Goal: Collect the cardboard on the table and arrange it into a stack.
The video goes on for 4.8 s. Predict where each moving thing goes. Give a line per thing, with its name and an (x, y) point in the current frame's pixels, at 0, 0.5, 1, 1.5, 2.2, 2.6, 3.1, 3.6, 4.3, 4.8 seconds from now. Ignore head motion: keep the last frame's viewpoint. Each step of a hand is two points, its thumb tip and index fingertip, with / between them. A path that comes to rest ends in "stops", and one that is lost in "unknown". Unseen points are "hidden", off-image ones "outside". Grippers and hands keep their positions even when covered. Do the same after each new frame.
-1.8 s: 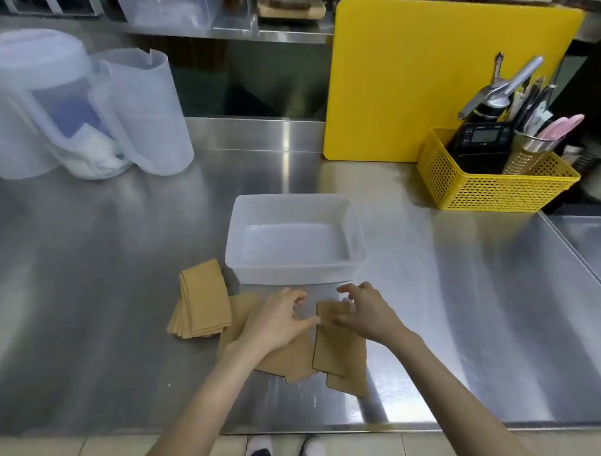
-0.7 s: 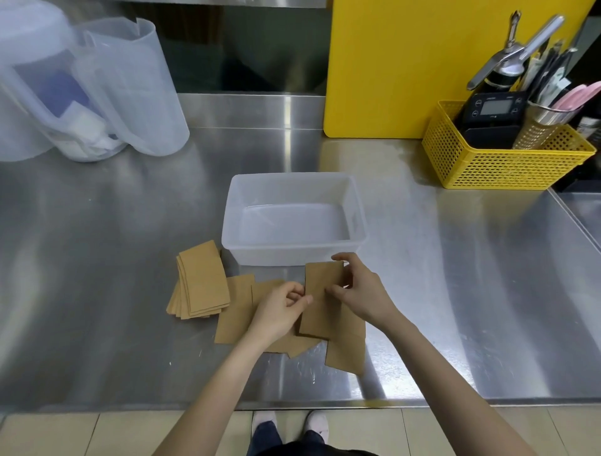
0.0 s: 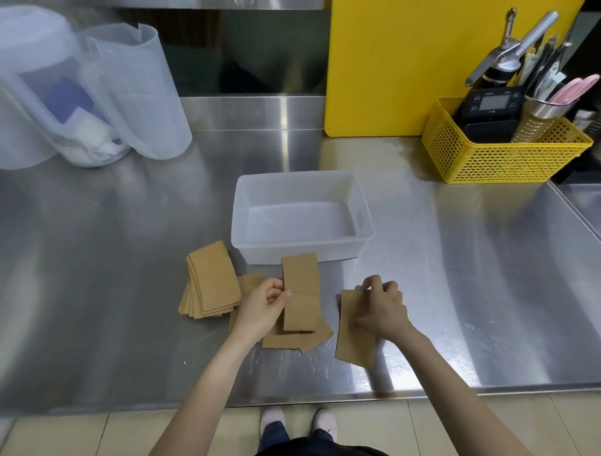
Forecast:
brown cardboard sleeve: (300, 291) (290, 288) (263, 274) hidden hidden hidden hidden hidden hidden hidden
brown cardboard sleeve: (357, 327) (331, 296) (276, 290) (231, 278) (202, 276) (211, 280) (224, 281) hidden hidden hidden
brown cardboard sleeve: (281, 336) (281, 336) (281, 336) (281, 336) (273, 314) (287, 297) (260, 284) (241, 287) (218, 285) (213, 285)
brown cardboard sleeve: (316, 336) (316, 336) (316, 336) (316, 336) (316, 336) (316, 336) (316, 336) (316, 336) (293, 313) (271, 288)
left hand: (290, 288)/(288, 287) (278, 282)/(279, 278) (273, 281)/(268, 273) (227, 269)/(230, 263) (207, 270)/(212, 265) (215, 272)/(220, 268) (240, 273)/(245, 267) (239, 277)/(239, 270) (215, 277)/(219, 273) (209, 276)/(213, 274)
right hand: (356, 321)/(364, 290) (338, 272)/(337, 245) (288, 264)/(292, 253) (289, 271)/(287, 263) (275, 306)/(283, 273) (302, 271)/(295, 247) (272, 256)/(276, 247) (273, 255)/(274, 259) (294, 309)/(311, 287) (288, 268)/(286, 275)

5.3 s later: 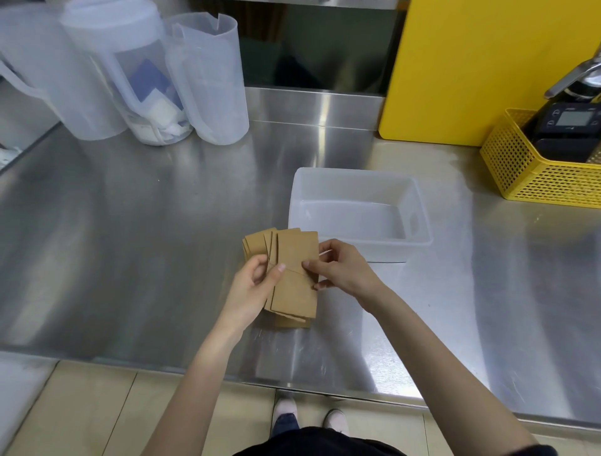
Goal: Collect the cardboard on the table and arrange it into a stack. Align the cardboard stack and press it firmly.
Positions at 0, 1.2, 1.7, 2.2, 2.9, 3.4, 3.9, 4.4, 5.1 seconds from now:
brown cardboard sleeve: (296, 275) (233, 266) (253, 272) (292, 271) hidden hidden hidden hidden hidden
brown cardboard sleeve: (292, 322) (292, 294) (321, 295) (328, 267) (335, 266) (372, 281) (376, 292) (378, 289) (365, 279)
left hand: (283, 263)/(281, 257) (233, 263)/(232, 259) (248, 265)/(248, 260) (288, 263)/(285, 256) (322, 270)/(317, 255) (335, 278)/(331, 265) (349, 293)/(341, 274) (347, 291)/(340, 275) (336, 275)/(329, 260)
right hand: (301, 260)/(309, 254) (290, 294)/(316, 279) (325, 286)/(333, 277) (338, 263)/(334, 256) (332, 287)/(337, 271) (379, 296)/(380, 281) (396, 296)/(385, 273) (400, 294)/(389, 273) (388, 282)/(382, 263)

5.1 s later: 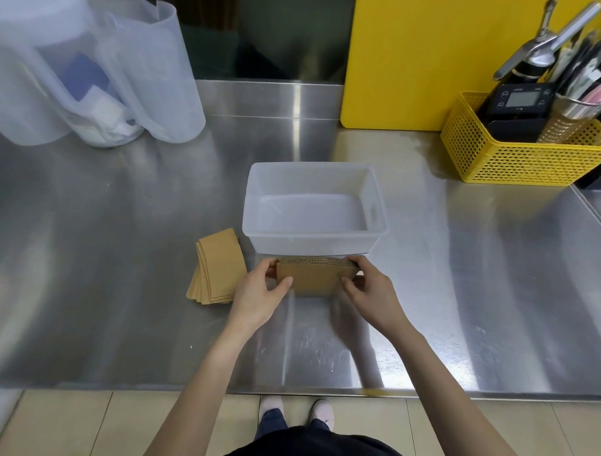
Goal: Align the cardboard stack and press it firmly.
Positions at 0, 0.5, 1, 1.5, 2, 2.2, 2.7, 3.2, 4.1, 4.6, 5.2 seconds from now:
brown cardboard sleeve: (316, 276) (253, 257) (225, 256) (217, 259) hidden hidden hidden hidden hidden hidden hidden
stack of brown cardboard sleeves: (219, 267) (219, 267) (219, 267) (205, 257) (209, 255) (205, 253) (205, 258) (199, 284) (295, 273) (289, 275) (291, 276)
left hand: (291, 273)/(285, 258) (227, 243)/(224, 227) (206, 233)/(207, 217) (209, 233)/(199, 216) (212, 253)/(200, 251) (212, 255)/(212, 251) (213, 263)/(205, 245) (209, 296)/(203, 270) (296, 300)/(283, 254) (296, 304)/(276, 259) (301, 301)/(286, 260)
right hand: (345, 276)/(340, 257) (278, 260)/(279, 257) (242, 256)/(249, 258) (230, 264)/(245, 264) (226, 260)/(231, 259) (222, 262)/(227, 259) (224, 271)/(228, 260) (212, 300)/(218, 271) (295, 302)/(309, 248) (289, 305)/(314, 250) (290, 302)/(309, 254)

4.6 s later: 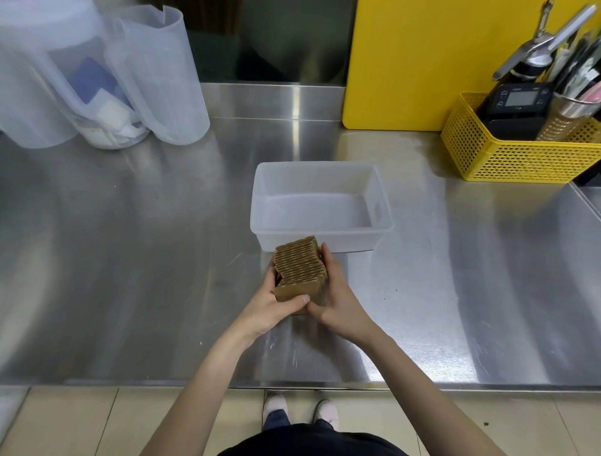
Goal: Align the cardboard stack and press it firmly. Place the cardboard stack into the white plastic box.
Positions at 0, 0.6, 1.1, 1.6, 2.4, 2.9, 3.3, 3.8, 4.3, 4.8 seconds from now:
stack of brown cardboard sleeves: (300, 269) (301, 270) (299, 268) (303, 272) (294, 274) (303, 275) (304, 294) (301, 292) (303, 268) (297, 186)
left hand: (304, 299)/(284, 256) (310, 296)/(293, 256) (309, 292)/(291, 235) (307, 292)/(297, 245) (291, 281)/(268, 251) (296, 304)/(277, 257) (294, 320)/(269, 259) (287, 310)/(271, 262) (288, 278)/(275, 230) (284, 175)/(280, 150)
right hand: (298, 300)/(321, 246) (299, 296)/(316, 251) (301, 298)/(312, 252) (301, 300)/(310, 251) (316, 302)/(333, 247) (326, 297)/(330, 248) (325, 315)/(330, 259) (321, 313)/(330, 257) (319, 290)/(325, 237) (307, 205)/(322, 179)

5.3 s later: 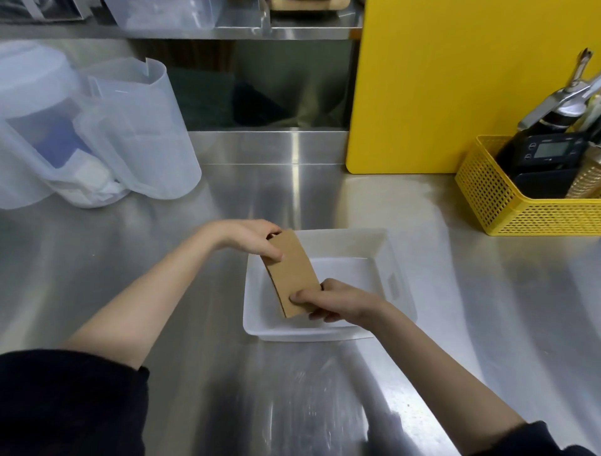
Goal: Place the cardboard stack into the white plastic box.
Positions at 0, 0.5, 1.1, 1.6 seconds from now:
stack of brown cardboard sleeves: (291, 274) (287, 285) (277, 292) (282, 292)
left hand: (287, 258)/(290, 247) (291, 269)/(284, 263) (284, 275)/(280, 267) (286, 253)/(290, 238)
right hand: (293, 295)/(304, 303) (280, 306)/(283, 315) (271, 301)/(293, 315) (287, 287)/(309, 296)

